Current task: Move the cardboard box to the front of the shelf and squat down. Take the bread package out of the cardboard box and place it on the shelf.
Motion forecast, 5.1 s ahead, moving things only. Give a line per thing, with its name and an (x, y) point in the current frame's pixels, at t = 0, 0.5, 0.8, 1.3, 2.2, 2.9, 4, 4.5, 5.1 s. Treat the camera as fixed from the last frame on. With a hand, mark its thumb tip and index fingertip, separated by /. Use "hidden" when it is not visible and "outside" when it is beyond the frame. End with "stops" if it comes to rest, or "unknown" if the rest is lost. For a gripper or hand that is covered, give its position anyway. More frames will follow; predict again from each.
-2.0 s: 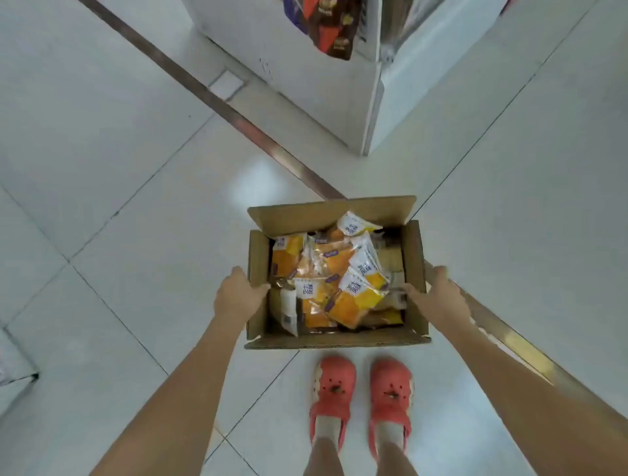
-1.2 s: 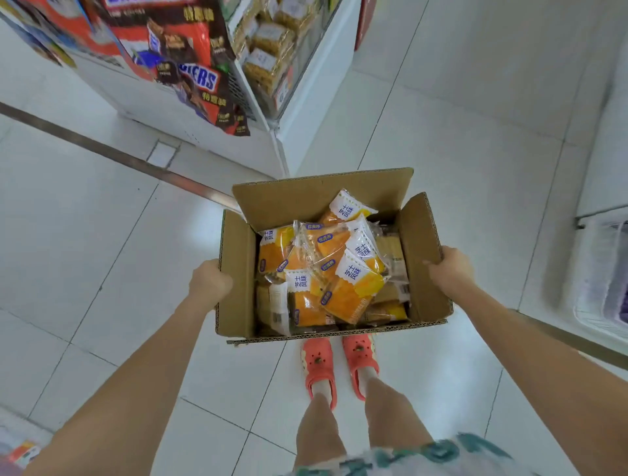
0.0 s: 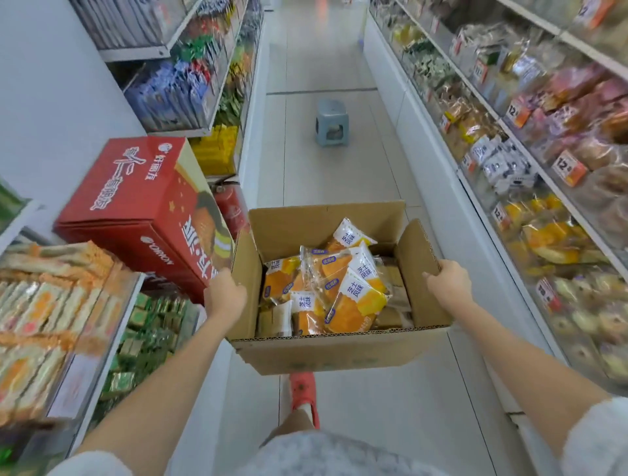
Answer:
open cardboard box: (337, 288) (333, 126) (335, 82) (353, 41) (391, 35) (386, 80) (383, 103) stops
orange bread package: (355, 302) (343, 138) (344, 90) (358, 51) (386, 44) (382, 79) (381, 110) (380, 115) (399, 89)
orange bread package: (307, 313) (313, 135) (319, 88) (339, 45) (377, 34) (378, 75) (376, 100) (376, 106) (376, 106)
left hand: (232, 286)/(232, 284) (270, 115)/(267, 114) (284, 73)/(282, 74) (316, 32)/(315, 33) (374, 18)/(374, 20) (380, 62)/(382, 64) (382, 92)/(387, 90) (381, 105)/(385, 108) (393, 83)/(399, 86)
right hand: (423, 273)/(430, 270) (390, 121)/(395, 123) (383, 76)/(392, 78) (388, 45)/(389, 47) (406, 47)/(407, 53) (390, 90)/(390, 96) (389, 112)/(398, 110) (379, 114)/(386, 117) (398, 85)/(402, 87)

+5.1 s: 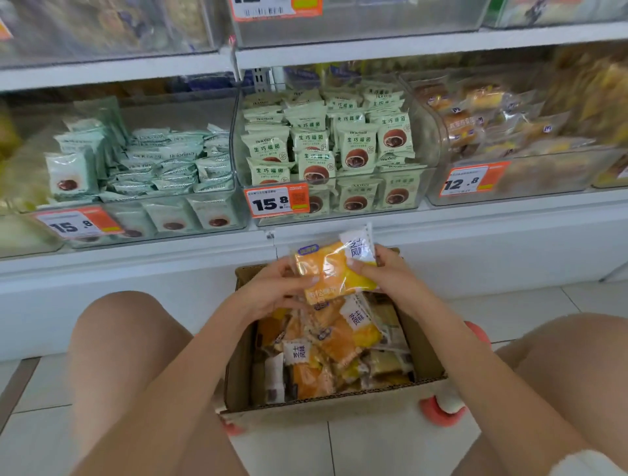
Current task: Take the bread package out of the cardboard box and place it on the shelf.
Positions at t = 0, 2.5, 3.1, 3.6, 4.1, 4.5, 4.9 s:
orange bread package: (336, 267) outside outside stops
orange bread package: (345, 329) (345, 329) (345, 329) (336, 325) (321, 302) (314, 269) (300, 39)
left hand: (320, 282)/(318, 263) outside (318, 223)/(319, 215) (298, 335)/(297, 324) (308, 310)/(296, 310) (313, 293)/(310, 268) (231, 58)/(245, 71)
right hand: (343, 261)/(347, 251) outside (329, 164)/(341, 182) (351, 343)/(369, 316) (338, 303)/(339, 290) (317, 265)/(312, 211) (316, 50)/(312, 19)

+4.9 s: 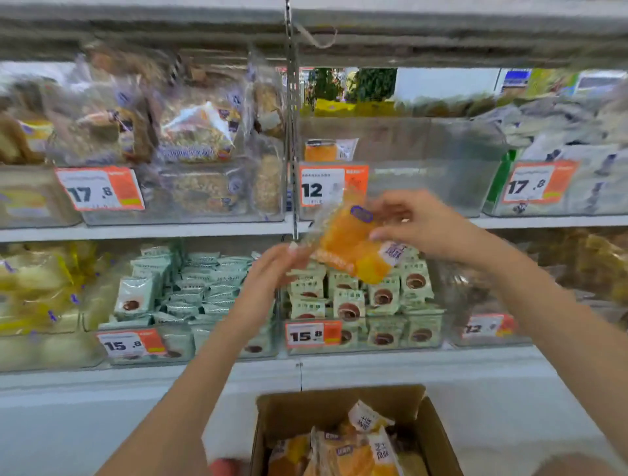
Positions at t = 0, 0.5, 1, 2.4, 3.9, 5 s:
orange bread package: (358, 240) (351, 113) (327, 156) hidden hidden (314, 148)
orange bread package: (363, 457) (363, 457) (363, 457) (363, 457) outside (370, 151)
left hand: (307, 246)/(312, 249) (337, 165)/(317, 168) (337, 163)/(320, 170) (320, 418)/(319, 407) outside/(307, 458) (343, 193)/(321, 176)
right hand: (366, 241)/(364, 223) (353, 111)/(356, 97) (327, 158)/(326, 142) (385, 464)/(390, 431) outside/(365, 465) (378, 154)/(376, 134)

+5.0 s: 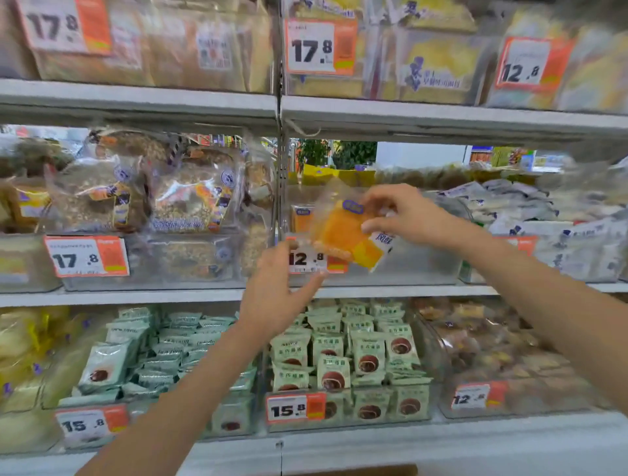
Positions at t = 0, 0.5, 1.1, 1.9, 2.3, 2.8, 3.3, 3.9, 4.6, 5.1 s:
orange bread package: (350, 229) (329, 208) (317, 222) stops
orange bread package: hidden hidden hidden hidden outside outside outside outside outside (370, 215)
left hand: (326, 266)/(305, 247) (328, 236)/(312, 237) (326, 232)/(313, 236) (324, 233)/(312, 235) (327, 348)/(337, 327) outside outside outside (290, 433)/(306, 442) (280, 240)/(277, 247)
right hand: (358, 230)/(356, 211) (328, 205)/(326, 187) (316, 226)/(314, 208) (311, 198)/(326, 185) (361, 309)/(380, 311) outside outside outside (362, 445)/(360, 413) (365, 220)/(369, 197)

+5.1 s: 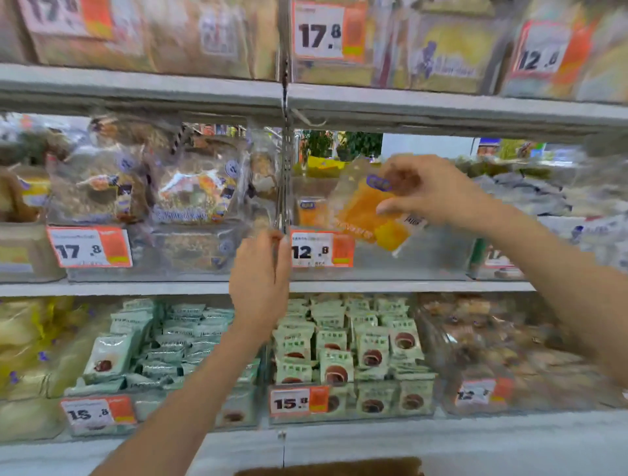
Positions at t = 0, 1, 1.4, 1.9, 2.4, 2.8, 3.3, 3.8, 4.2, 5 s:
orange bread package: (378, 208) (322, 214) (323, 214) (323, 214) (323, 214) (323, 214) (323, 214) (323, 214) (323, 214) hidden
orange bread package: outside outside outside outside outside outside outside (326, 471) (384, 208) (325, 214)
left hand: (285, 233)/(282, 240) (348, 231)/(323, 229) (346, 234)/(323, 230) (329, 441)/(336, 407) outside outside outside outside/(317, 440) (296, 216)/(300, 225) (328, 224)/(314, 232)
right hand: (373, 213)/(377, 189) (314, 221)/(313, 202) (321, 189)/(328, 175) (348, 423)/(354, 414) outside outside outside (328, 475)/(319, 431) (381, 216)/(388, 194) (322, 222)/(320, 196)

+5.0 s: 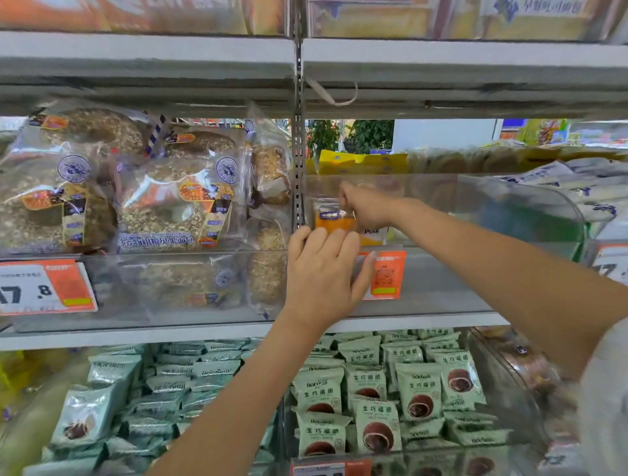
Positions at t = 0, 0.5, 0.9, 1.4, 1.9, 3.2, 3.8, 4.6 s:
orange bread package: outside outside outside outside outside outside (401, 144) (346, 223)
left hand: (365, 242)/(344, 251) (363, 241)/(342, 251) (380, 428)/(376, 402) outside outside outside (366, 265)/(335, 257) (370, 256)/(344, 254)
right hand: (347, 231)/(342, 199) (352, 215)/(363, 188) (426, 437)/(444, 432) outside outside outside (427, 155)/(431, 112) (352, 243)/(347, 208)

